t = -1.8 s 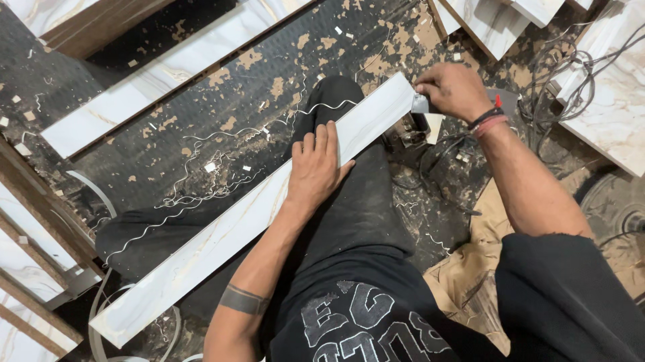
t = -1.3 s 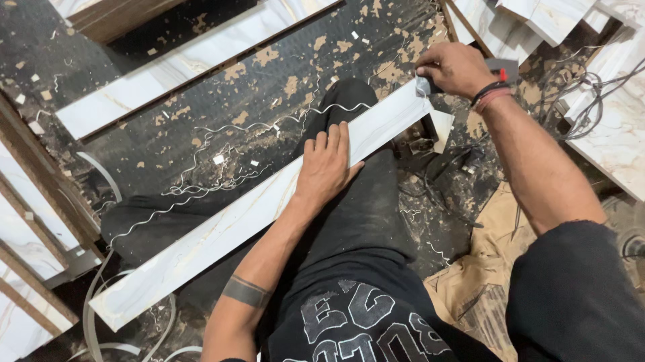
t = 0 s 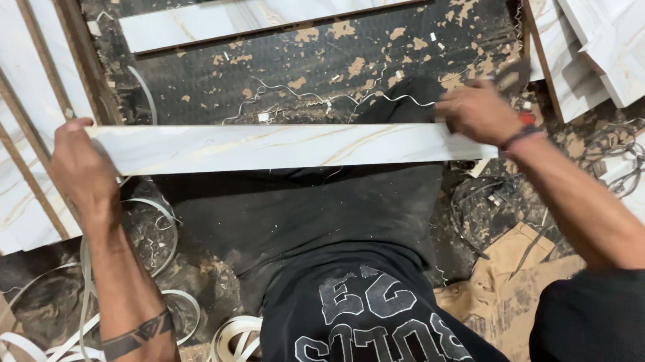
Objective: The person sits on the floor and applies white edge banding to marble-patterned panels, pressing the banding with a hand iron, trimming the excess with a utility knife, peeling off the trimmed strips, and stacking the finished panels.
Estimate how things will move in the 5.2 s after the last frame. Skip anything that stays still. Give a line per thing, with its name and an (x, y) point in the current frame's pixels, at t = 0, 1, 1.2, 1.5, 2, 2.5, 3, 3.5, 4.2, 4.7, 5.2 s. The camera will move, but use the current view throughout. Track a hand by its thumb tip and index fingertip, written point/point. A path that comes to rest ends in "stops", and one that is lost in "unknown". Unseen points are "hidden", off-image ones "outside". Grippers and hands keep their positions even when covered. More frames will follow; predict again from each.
long marble-patterned panel: (292, 147) (290, 162) (287, 164) (291, 163) (300, 160) (308, 163) (338, 164) (342, 164) (325, 155) (314, 156) (322, 155)
flat slotted metal blade: (484, 96) (346, 26) (346, 26) (346, 26) (346, 26) (346, 26) (346, 26) (332, 13) (543, 127) (462, 98) (493, 109)
black power cord: (466, 206) (466, 206) (476, 199) (476, 198) (487, 180) (472, 179) hidden hidden (470, 202) stops
left hand: (70, 129)/(90, 124) (102, 174)/(108, 164) (94, 179)/(103, 170) (95, 187)/(105, 177) (98, 182)/(106, 172) (108, 179)/(112, 172) (139, 190)/(132, 184) (144, 197)/(136, 191) (141, 171)/(133, 165) (134, 172)/(128, 168) (147, 166)/(139, 158)
right hand: (450, 117)/(439, 120) (563, 172)/(561, 171) (506, 184)/(521, 185) (498, 194)/(507, 182) (492, 184)/(492, 169) (484, 187)/(484, 170) (370, 18)/(373, 8) (327, 12)/outside (513, 108)/(513, 100) (421, 119)/(415, 120) (438, 124)/(431, 121)

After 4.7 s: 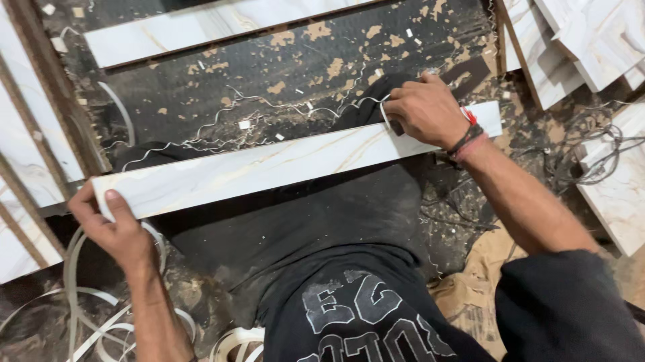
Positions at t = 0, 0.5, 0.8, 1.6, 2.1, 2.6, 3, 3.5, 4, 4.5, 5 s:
long marble-patterned panel: (298, 161) (305, 160) (312, 161) (349, 170) (329, 176) (341, 170) (348, 168) (357, 164) (357, 162) (368, 134) outside
flat slotted metal blade: (441, 94) (472, 102) (359, 111) (250, 108) (230, 76) (191, 95) (182, 100) (203, 75) (352, 111) (374, 151) (348, 139)
left hand: (110, 193)/(103, 188) (123, 185)/(115, 177) (125, 190)/(112, 177) (248, 185)/(207, 160) (251, 180)/(220, 153) (265, 175)/(246, 160) (265, 168)/(243, 150) (267, 152)/(232, 132) (242, 160)/(223, 132) (221, 152)/(229, 143) (0, 247)/(17, 230)
right hand: (402, 117)/(397, 118) (419, 120)/(413, 118) (324, 132)/(308, 135) (200, 157)/(201, 151) (210, 129)/(208, 136) (235, 178)/(225, 183) (213, 178)/(199, 187) (223, 160)/(208, 164) (337, 88)/(331, 91) (362, 131)/(355, 139) (337, 119)/(331, 127)

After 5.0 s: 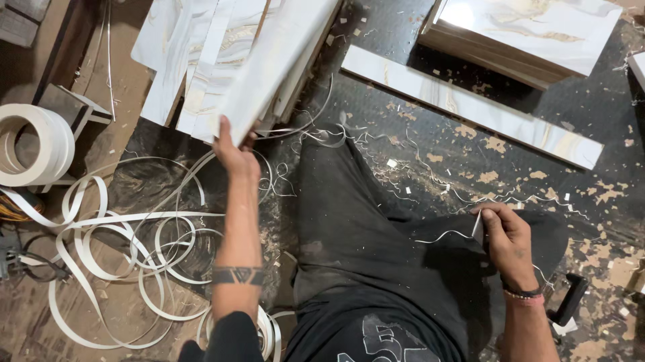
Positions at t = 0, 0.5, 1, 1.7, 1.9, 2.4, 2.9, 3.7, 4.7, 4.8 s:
long marble-patterned panel: (280, 45) (216, 29) (231, 19) (231, 19) (231, 19) (231, 19) hidden hidden hidden hidden
long marble-patterned panel: (472, 107) (472, 107) (472, 107) (467, 122) (462, 107) (461, 217) (467, 228) (456, 217) (446, 217) (446, 216)
flat slotted metal blade: (482, 231) (487, 233) (532, 256) (511, 259) (513, 256) (536, 336) (553, 334) (555, 335) (593, 326) (599, 327)
left hand: (221, 117)/(227, 115) (198, 103)/(219, 126) (404, 135)/(376, 127) (425, 138)/(437, 103) (436, 134)/(444, 95) (379, 217)/(398, 178) (470, 263)/(492, 215) (500, 278)/(530, 238) stops
right hand: (486, 211)/(475, 212) (491, 214)/(479, 215) (545, 237)/(531, 236) (527, 245)/(519, 244) (531, 241)/(521, 242) (596, 334)/(582, 323) (573, 326)/(573, 319) (572, 309)/(573, 303) (588, 287)/(585, 283) (592, 289)/(589, 284)

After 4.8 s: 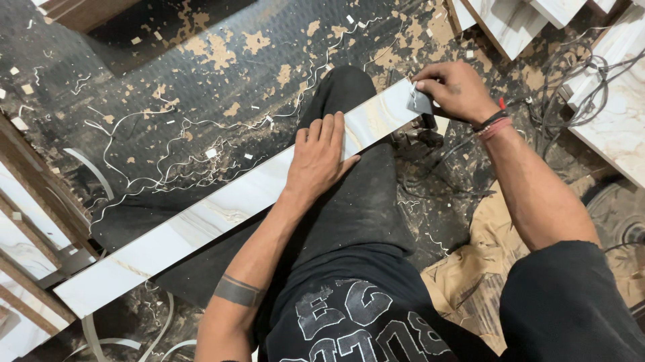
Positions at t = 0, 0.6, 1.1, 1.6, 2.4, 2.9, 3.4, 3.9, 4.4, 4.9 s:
long marble-patterned panel: (240, 198) (238, 199) (238, 199) (235, 200) (232, 200) (230, 202) (232, 199) (230, 200) (227, 205) (243, 196)
flat slotted metal blade: (448, 106) (450, 97) (451, 87) (448, 84) (450, 83) (453, 36) (469, 65) (452, 58) (367, 67) (470, 60)
left hand: (357, 160)/(337, 112) (357, 159)/(337, 113) (357, 159)/(337, 112) (357, 159)/(337, 111) (358, 158)/(338, 113) (358, 158)/(337, 113) (358, 158)/(337, 112) (359, 157)/(336, 112) (356, 161)/(332, 115) (75, 282)/(53, 291)
right hand: (420, 85)/(417, 80) (421, 73)/(416, 68) (420, 77)/(413, 71) (416, 72)/(411, 68) (419, 74)/(418, 71) (412, 75)/(412, 73) (420, 72)/(418, 65) (414, 75)/(412, 75) (344, 110)/(342, 109) (420, 62)/(418, 56)

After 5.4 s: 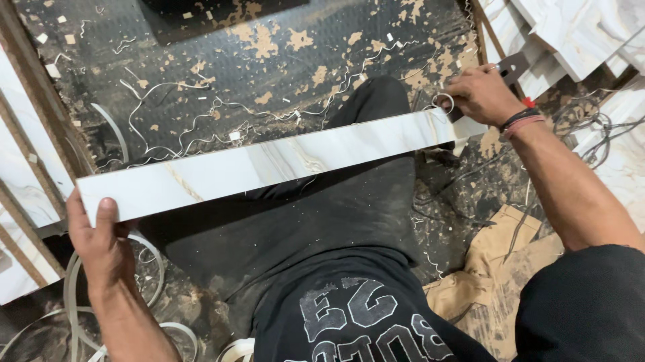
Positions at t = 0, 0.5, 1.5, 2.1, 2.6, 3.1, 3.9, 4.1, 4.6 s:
long marble-patterned panel: (270, 163) (326, 159) (314, 179) (304, 185) (312, 182) (322, 174) (335, 164) (360, 163) (321, 136)
flat slotted metal blade: (489, 85) (267, 100) (241, 104) (220, 79) (186, 67) (205, 84) (369, 154) (368, 156) (342, 141)
left hand: (109, 198)/(94, 180) (183, 190)/(147, 162) (252, 182)/(207, 155) (255, 178)/(225, 154) (253, 168)/(239, 147) (267, 159)/(243, 140) (217, 172)/(230, 159) (235, 152)/(237, 154) (198, 195)/(205, 193)
right hand: (448, 101)/(442, 99) (236, 142)/(230, 146) (201, 143)/(198, 146) (223, 142)/(209, 141) (211, 145)/(204, 140) (219, 156)/(204, 164) (335, 144)/(324, 131) (323, 169)/(317, 133) (298, 180)/(267, 134)

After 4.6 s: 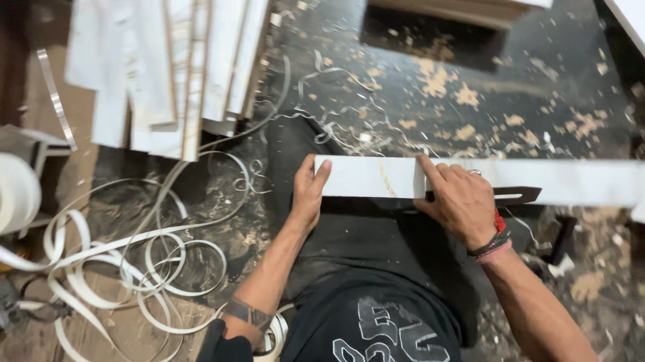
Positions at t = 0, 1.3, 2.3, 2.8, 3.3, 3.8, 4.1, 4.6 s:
long marble-patterned panel: (489, 181) (166, 58) (166, 78) stops
flat slotted metal blade: (484, 196) (504, 187) (569, 178) (622, 255) (599, 164) (370, 168) (402, 122) (403, 117)
curly white banding trimmings: (348, 116) (348, 116) (348, 116) (348, 116) (348, 116) (355, 130) (374, 114) (379, 107)
left hand: (327, 165)/(330, 166) (156, 140)/(139, 151) (409, 212)/(412, 182) (406, 109)/(395, 102) (339, 114)/(342, 99) (328, 162)/(319, 137) (334, 136)/(337, 117) (337, 176)/(335, 167)
right hand: (417, 203)/(422, 153) (501, 175)/(508, 177) (551, 166)/(565, 156) (618, 246)/(623, 244) (560, 147)/(570, 135) (368, 167)/(365, 157) (395, 124)/(399, 117) (400, 117)/(404, 114)

